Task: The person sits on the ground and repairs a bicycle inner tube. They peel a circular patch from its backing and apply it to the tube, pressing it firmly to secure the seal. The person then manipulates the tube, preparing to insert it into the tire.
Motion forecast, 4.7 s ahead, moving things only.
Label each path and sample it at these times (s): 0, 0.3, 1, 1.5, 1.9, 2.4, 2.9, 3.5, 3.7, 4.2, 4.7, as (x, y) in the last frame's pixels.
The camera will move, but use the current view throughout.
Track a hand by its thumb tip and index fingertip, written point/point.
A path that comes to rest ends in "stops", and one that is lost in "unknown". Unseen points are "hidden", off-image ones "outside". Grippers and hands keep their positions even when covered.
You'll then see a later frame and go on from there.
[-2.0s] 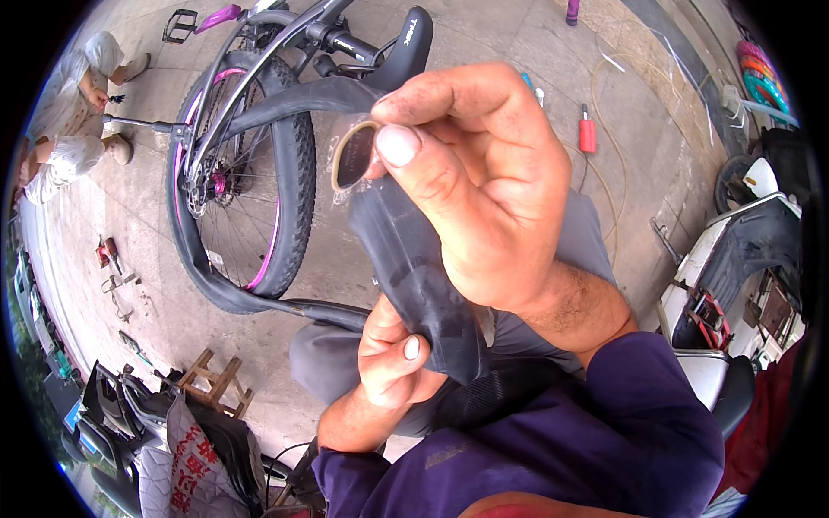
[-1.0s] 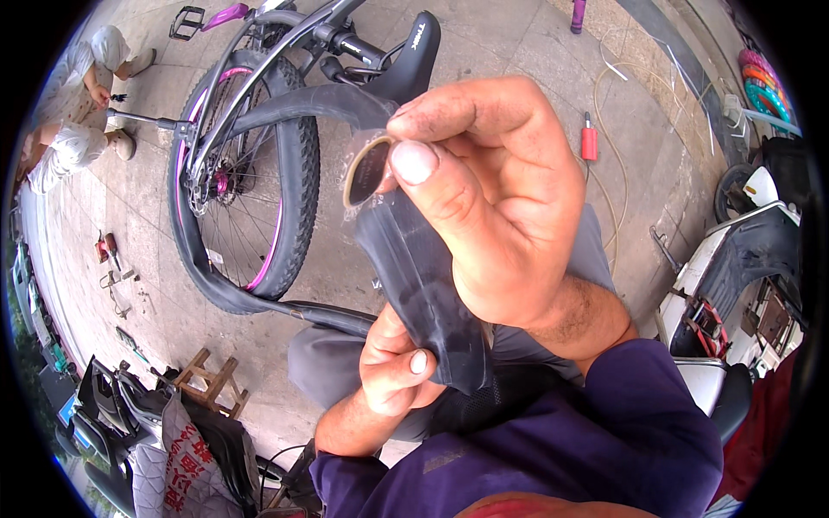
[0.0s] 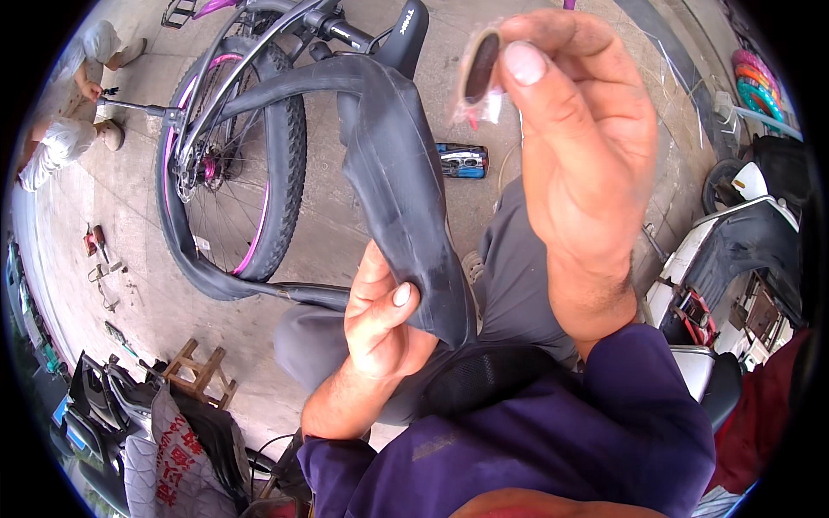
black rubber inner tube: (395, 181) (424, 163) (417, 180) (408, 181) (407, 183) (402, 184) (399, 176) (402, 175) (402, 178) stops
round repair patch with clear film: (479, 67) (511, 196) (496, 201) (491, 214) (504, 203) (461, 230) (450, 232) (424, 242) (477, 218) (418, 248) (417, 250)
left hand: (403, 293)/(402, 212) (426, 250)/(428, 182) (419, 267)/(414, 196) (413, 271)/(413, 209) (409, 276)/(410, 212) (411, 276)/(406, 208) (414, 280)/(407, 210) (417, 287)/(409, 218) (418, 290)/(408, 218) (417, 294)/(409, 226) (417, 299)/(407, 230)
right hand: (514, 83)/(510, 33) (535, 183)/(533, 158) (526, 191)/(521, 167) (517, 203)/(519, 179) (533, 194)/(530, 171) (488, 217)/(491, 193) (475, 227)/(478, 200) (461, 229)/(464, 204) (492, 216)/(499, 184) (437, 246)/(443, 220) (437, 243)/(439, 222)

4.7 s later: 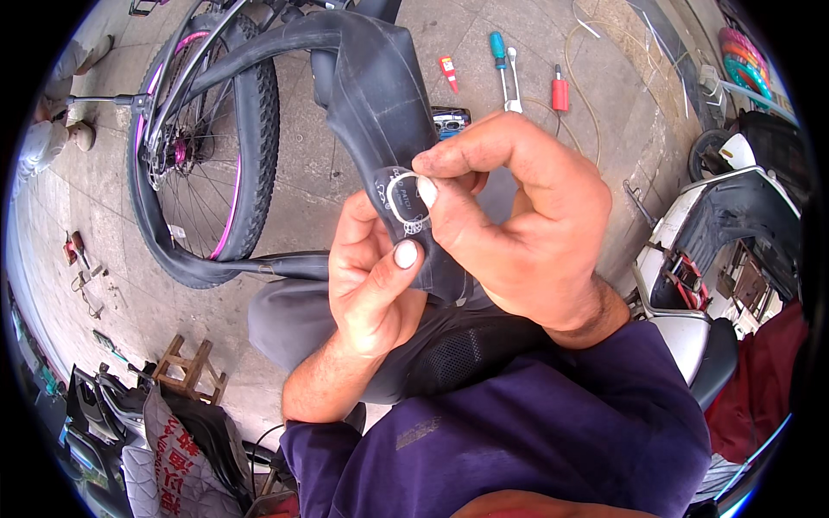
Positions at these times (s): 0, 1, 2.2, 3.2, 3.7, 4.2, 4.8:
black rubber inner tube: (386, 127) (398, 119) (333, 123) (307, 89) (318, 76) (315, 71) (314, 69)
round repair patch with clear film: (409, 198) (415, 182) (351, 165) (326, 135) (332, 120) stops
left hand: (411, 258)/(395, 182) (414, 260)/(398, 192) (349, 177)/(337, 179) (309, 142)/(296, 145) (328, 143)/(314, 138) (319, 146)/(304, 148) (316, 142)/(307, 137)
right hand: (433, 189)/(435, 163) (410, 188)/(403, 163) (361, 152)/(357, 153) (337, 125)/(323, 115) (346, 126)/(323, 98) (348, 124)/(341, 96) (339, 123)/(329, 82)

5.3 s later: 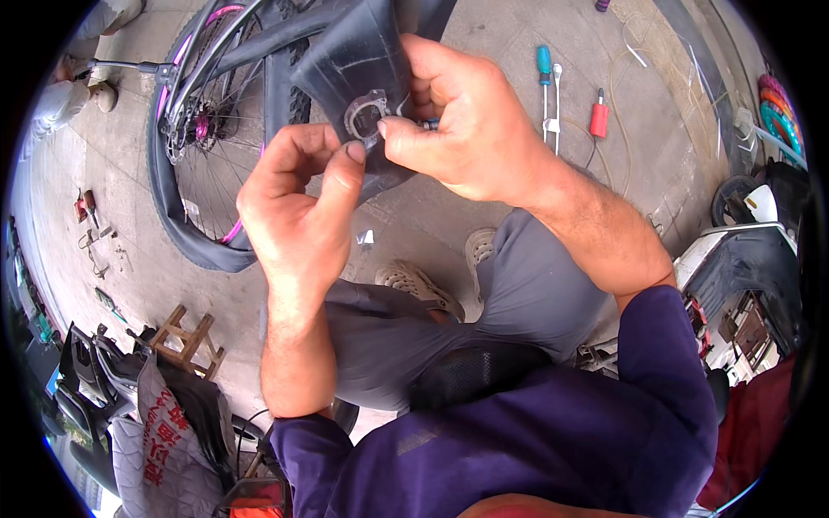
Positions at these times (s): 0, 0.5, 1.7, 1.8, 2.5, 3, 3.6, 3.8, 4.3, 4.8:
black rubber inner tube: (354, 65) (359, 74) (369, 78) (369, 80) (349, 70) (352, 59) (363, 73) (363, 74) (335, 91) (331, 99)
round repair patch with clear film: (367, 120) (370, 129) (379, 134) (378, 137) (355, 124) (356, 118) (357, 127) (362, 126) (339, 140) (342, 152)
left hand: (360, 151)/(349, 147) (356, 157)/(344, 159) (363, 162)/(354, 161) (360, 162)/(352, 161) (342, 150)/(343, 135) (344, 134)/(340, 116) (348, 150)/(342, 138) (348, 147)/(344, 141) (335, 142)/(331, 126) (323, 154)/(320, 139)
right hand: (388, 126)/(384, 104) (383, 139)/(388, 112) (386, 142)/(386, 116) (385, 143)/(384, 115) (372, 130)/(359, 124) (369, 117)/(366, 109) (368, 125)/(368, 113) (364, 126)/(368, 120) (354, 145)/(360, 135) (356, 150)/(366, 135)

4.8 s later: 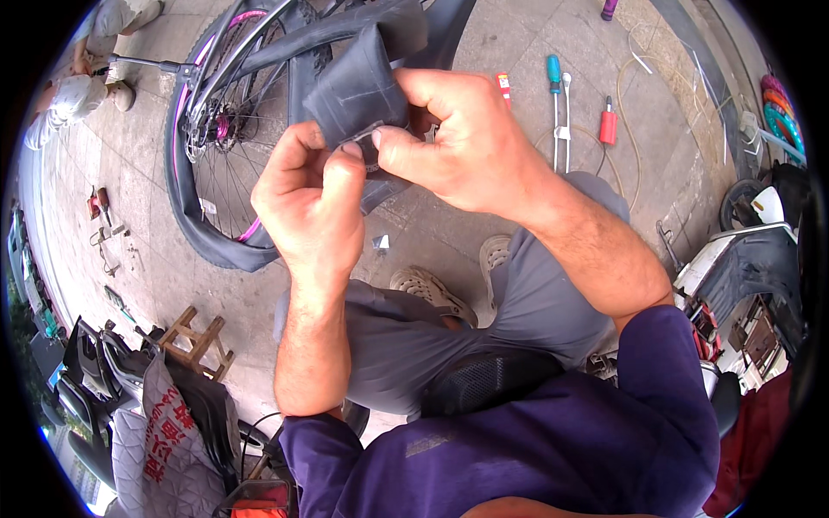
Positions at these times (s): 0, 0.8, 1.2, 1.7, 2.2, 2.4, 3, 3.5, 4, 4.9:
black rubber inner tube: (355, 93) (368, 80) (370, 77) (369, 70) (368, 72) (370, 71) (366, 65) (357, 71) (359, 64) (367, 64)
round repair patch with clear film: (365, 144) (373, 133) (376, 132) (376, 124) (376, 126) (379, 125) (376, 120) (362, 125) (365, 122) (366, 117)
left hand: (346, 145)/(344, 131) (353, 144)/(351, 127) (359, 139)/(352, 123) (359, 134)/(352, 122) (362, 136)/(350, 123) (360, 133)/(348, 120) (355, 133)/(351, 124) (360, 142)/(347, 129) (351, 142)/(346, 138) (346, 132)/(355, 122)
right hand: (379, 140)/(388, 128) (383, 129)/(399, 113) (384, 129)/(397, 112) (388, 127)/(388, 106) (396, 129)/(396, 105) (392, 131)/(393, 103) (390, 125)/(395, 97) (383, 135)/(396, 102) (388, 126)/(402, 97) (385, 121)/(371, 107)

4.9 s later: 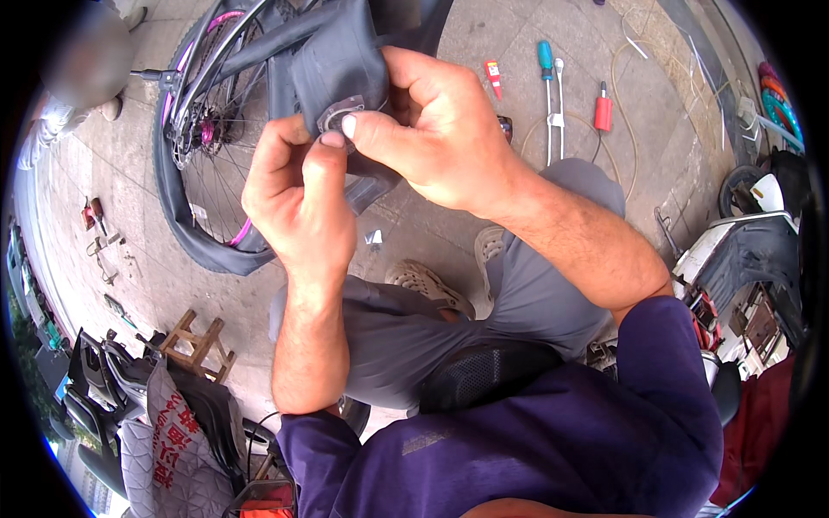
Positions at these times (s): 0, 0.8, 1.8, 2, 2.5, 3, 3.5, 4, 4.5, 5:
black rubber inner tube: (337, 65) (343, 65) (343, 67) (345, 62) (341, 59) (345, 61) (312, 82) (311, 91) (310, 96) (300, 96)
round repair patch with clear film: (339, 120) (347, 122) (345, 121) (353, 120) (346, 116) (343, 110) (327, 133) (338, 144) stops
left hand: (321, 138)/(330, 127) (336, 142)/(328, 124) (331, 136)/(314, 122) (340, 136)/(318, 124) (323, 121)/(321, 109) (328, 128)/(322, 113) (330, 134)/(319, 114) (334, 139)/(331, 111) (333, 144)/(327, 111) (300, 147)/(302, 116)
right hand: (358, 124)/(344, 110) (363, 123)/(378, 95) (359, 134)/(376, 118) (363, 120)/(373, 110) (357, 108)/(355, 108) (358, 113)/(343, 105) (358, 142)/(350, 125) (369, 143)/(357, 128) (362, 150)/(357, 136) (358, 139)/(352, 127)

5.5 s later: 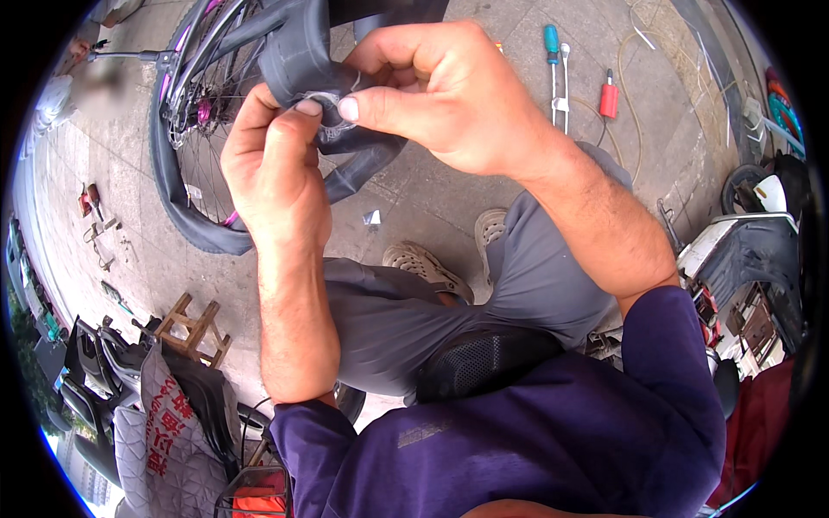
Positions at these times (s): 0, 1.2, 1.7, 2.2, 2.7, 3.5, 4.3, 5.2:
black rubber inner tube: (297, 58) (304, 43) (311, 46) (311, 47) (314, 50) (345, 36) (340, 27) (333, 34)
round repair patch with clear film: (325, 111) (311, 93) (323, 99) (324, 100) (329, 103) (346, 90) (344, 80) (333, 82)
left hand: (298, 112)/(304, 74) (308, 101)/(308, 60) (308, 107)/(304, 73) (314, 107)/(315, 82) (305, 109)/(309, 87) (327, 108)/(320, 95) (321, 100)/(317, 88) (313, 105)/(315, 85)
right hand: (353, 105)/(347, 95) (355, 89)/(346, 83) (355, 90)/(349, 87) (362, 86)/(354, 83) (356, 99)/(352, 82) (355, 92)/(362, 69) (362, 76)/(368, 65) (352, 86)/(349, 69)

